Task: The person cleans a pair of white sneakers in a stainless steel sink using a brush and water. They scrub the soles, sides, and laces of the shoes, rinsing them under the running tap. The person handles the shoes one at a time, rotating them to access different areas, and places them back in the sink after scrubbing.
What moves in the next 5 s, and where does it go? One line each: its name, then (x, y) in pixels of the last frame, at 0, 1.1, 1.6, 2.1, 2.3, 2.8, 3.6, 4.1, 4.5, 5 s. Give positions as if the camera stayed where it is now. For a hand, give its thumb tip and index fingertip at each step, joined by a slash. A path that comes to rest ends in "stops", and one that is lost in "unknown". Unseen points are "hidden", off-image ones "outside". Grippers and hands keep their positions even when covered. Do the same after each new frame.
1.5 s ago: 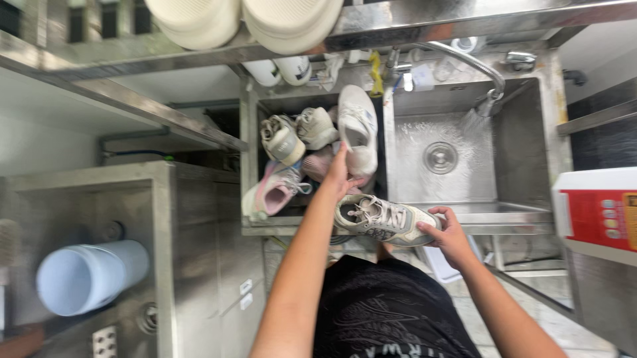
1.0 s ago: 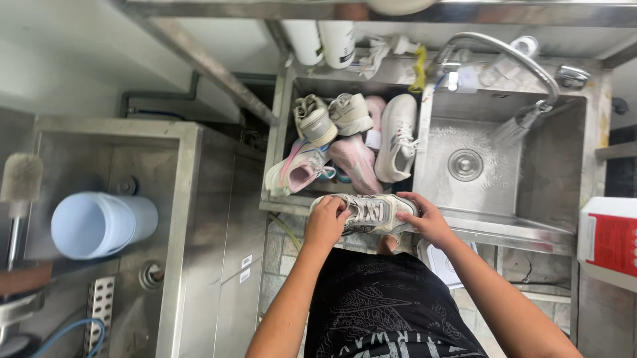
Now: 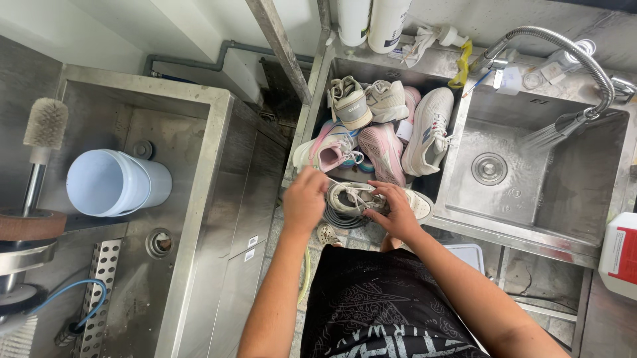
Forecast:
grey and cream lace-up sneaker: (376, 202) (382, 205) (378, 205) (389, 205) (391, 207) (380, 206) (379, 204) (402, 185) (408, 192) (409, 194)
left hand: (322, 183)/(323, 183) (361, 206)/(355, 200) (289, 157)/(286, 150) (370, 199)/(361, 187) (378, 191)/(367, 179) (340, 127)/(348, 136) (364, 195)/(360, 198) (354, 169)/(360, 177) (364, 206)/(364, 200) (345, 199)/(345, 201)
right hand: (364, 214)/(372, 194) (366, 211)/(366, 208) (373, 211)/(372, 205) (376, 209)/(370, 202) (373, 237)/(377, 225) (391, 261)/(374, 246) (399, 222)/(401, 187) (418, 209)/(423, 166) (418, 221)/(423, 167) (433, 213)/(425, 170)

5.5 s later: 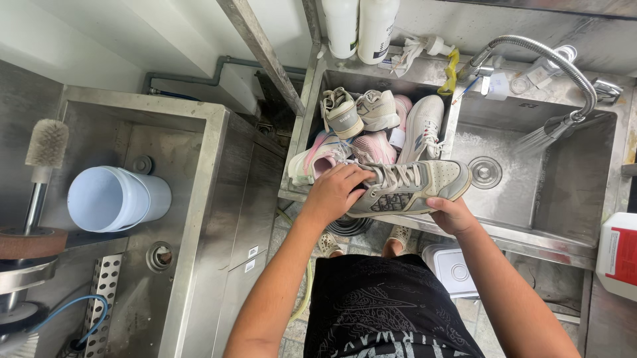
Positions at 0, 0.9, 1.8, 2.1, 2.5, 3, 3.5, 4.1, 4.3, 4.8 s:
grey and cream lace-up sneaker: (406, 188) (395, 200) (392, 200) (389, 198) (389, 199) (387, 196) (385, 195) (386, 195) (385, 194) (394, 197)
left hand: (364, 194)/(370, 177) (358, 188)/(374, 171) (389, 199)/(386, 195) (393, 205)/(385, 205) (379, 197)/(378, 195) (378, 221)/(378, 225) (364, 216)/(367, 221) (289, 198)/(280, 181) (358, 187)/(360, 166) (381, 187)/(386, 172)
right hand: (430, 201)/(421, 179) (408, 229)/(414, 178) (402, 204)/(405, 189) (392, 196)/(387, 179) (387, 195)/(387, 179) (388, 188)/(388, 178) (390, 184)/(389, 175) (397, 193)/(403, 189) (400, 191)/(403, 191) (405, 195)/(405, 193)

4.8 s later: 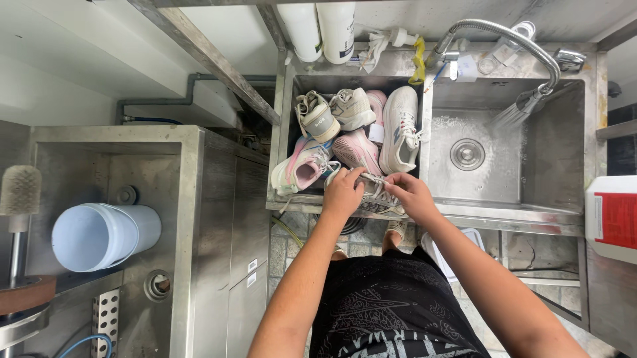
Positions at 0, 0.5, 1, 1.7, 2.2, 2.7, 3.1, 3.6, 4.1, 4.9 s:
grey and cream lace-up sneaker: (375, 192) (372, 191) (370, 191) (374, 194) (375, 193) (376, 192) (376, 194) (374, 190) (374, 180) (399, 177)
left hand: (362, 184)/(364, 168) (365, 188)/(362, 167) (362, 190)/(360, 167) (362, 189)/(351, 160) (362, 188)/(355, 183) (361, 187)/(357, 182) (360, 190)/(361, 184) (367, 195)/(365, 191) (361, 178)/(359, 187) (329, 186)/(338, 198)
right hand: (386, 189)/(386, 186) (378, 182)/(381, 180) (366, 187)/(376, 175) (403, 209)/(406, 214) (389, 172)/(393, 171) (422, 167)/(430, 145) (400, 161)/(392, 154) (388, 204)/(398, 153) (396, 198)/(434, 151) (410, 203)/(397, 172)

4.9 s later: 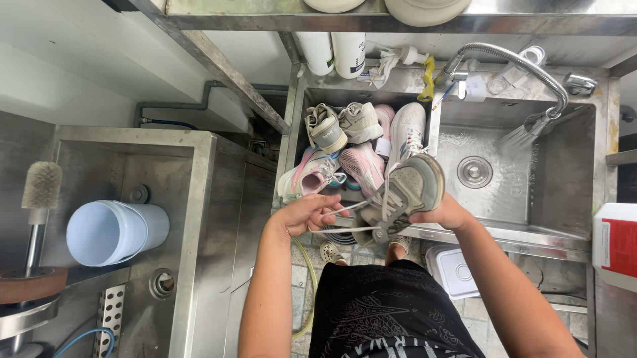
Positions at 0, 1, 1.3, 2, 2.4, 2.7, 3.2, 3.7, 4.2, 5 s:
grey and cream lace-up sneaker: (404, 195) (423, 185) (457, 187) (429, 201) (418, 193) (413, 198) (424, 190) (430, 192) (437, 175) (437, 174)
left hand: (335, 199)/(343, 211) (390, 213)/(382, 211) (288, 165)/(287, 165) (408, 211)/(409, 198) (400, 226)/(395, 213) (394, 223)/(385, 218) (381, 211)/(385, 219) (353, 206)/(359, 213) (389, 194)/(386, 189) (408, 224)/(399, 226)
right hand: (414, 221)/(403, 190) (432, 193)/(421, 175) (478, 197)/(458, 173) (450, 193)/(427, 185) (423, 200)/(421, 178) (420, 197)/(413, 180) (439, 184)/(428, 176) (444, 184)/(437, 174) (457, 178)/(441, 163) (451, 173)/(444, 162)

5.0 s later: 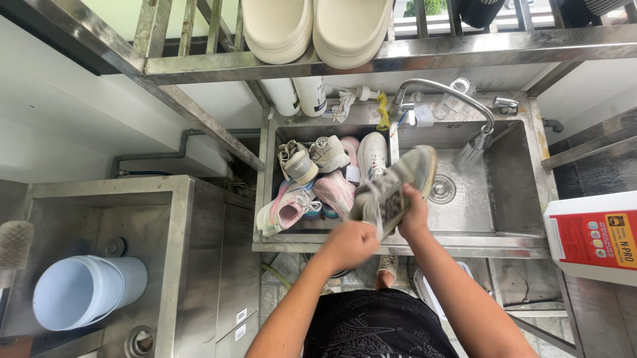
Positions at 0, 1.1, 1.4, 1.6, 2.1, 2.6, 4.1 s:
grey and cream lace-up sneaker: (395, 191) (407, 186) (400, 194) (393, 196) (332, 219) (320, 229) (349, 237)
left hand: (374, 240)/(367, 244) (371, 257)/(376, 261) (376, 212)/(385, 201) (372, 210)/(377, 199) (332, 215)/(326, 214) (349, 249)/(341, 241) (363, 248)/(369, 254)
right hand: (409, 189)/(402, 180) (423, 192)/(411, 177) (419, 191)/(395, 179) (412, 189)/(392, 182) (350, 211)/(360, 191) (346, 225)/(343, 219) (373, 219)/(365, 213)

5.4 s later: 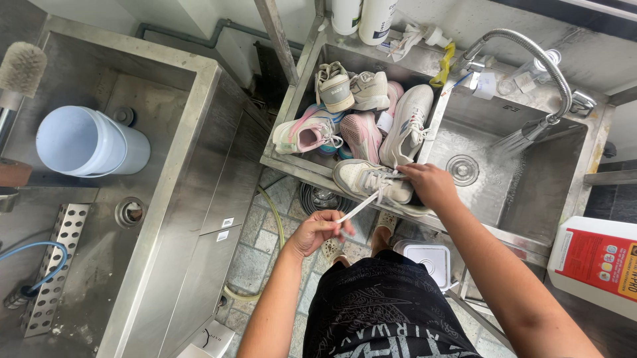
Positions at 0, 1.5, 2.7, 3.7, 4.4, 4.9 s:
left hand: (339, 219)/(339, 229) (379, 201)/(375, 201) (391, 195)/(385, 191) (403, 192)/(398, 192) (387, 189)/(384, 188) (343, 188)/(345, 188)
right hand: (408, 178)/(399, 168) (401, 190)/(400, 175) (406, 184)/(409, 178) (408, 181)/(406, 175) (407, 188)/(403, 188) (411, 188)/(400, 184)

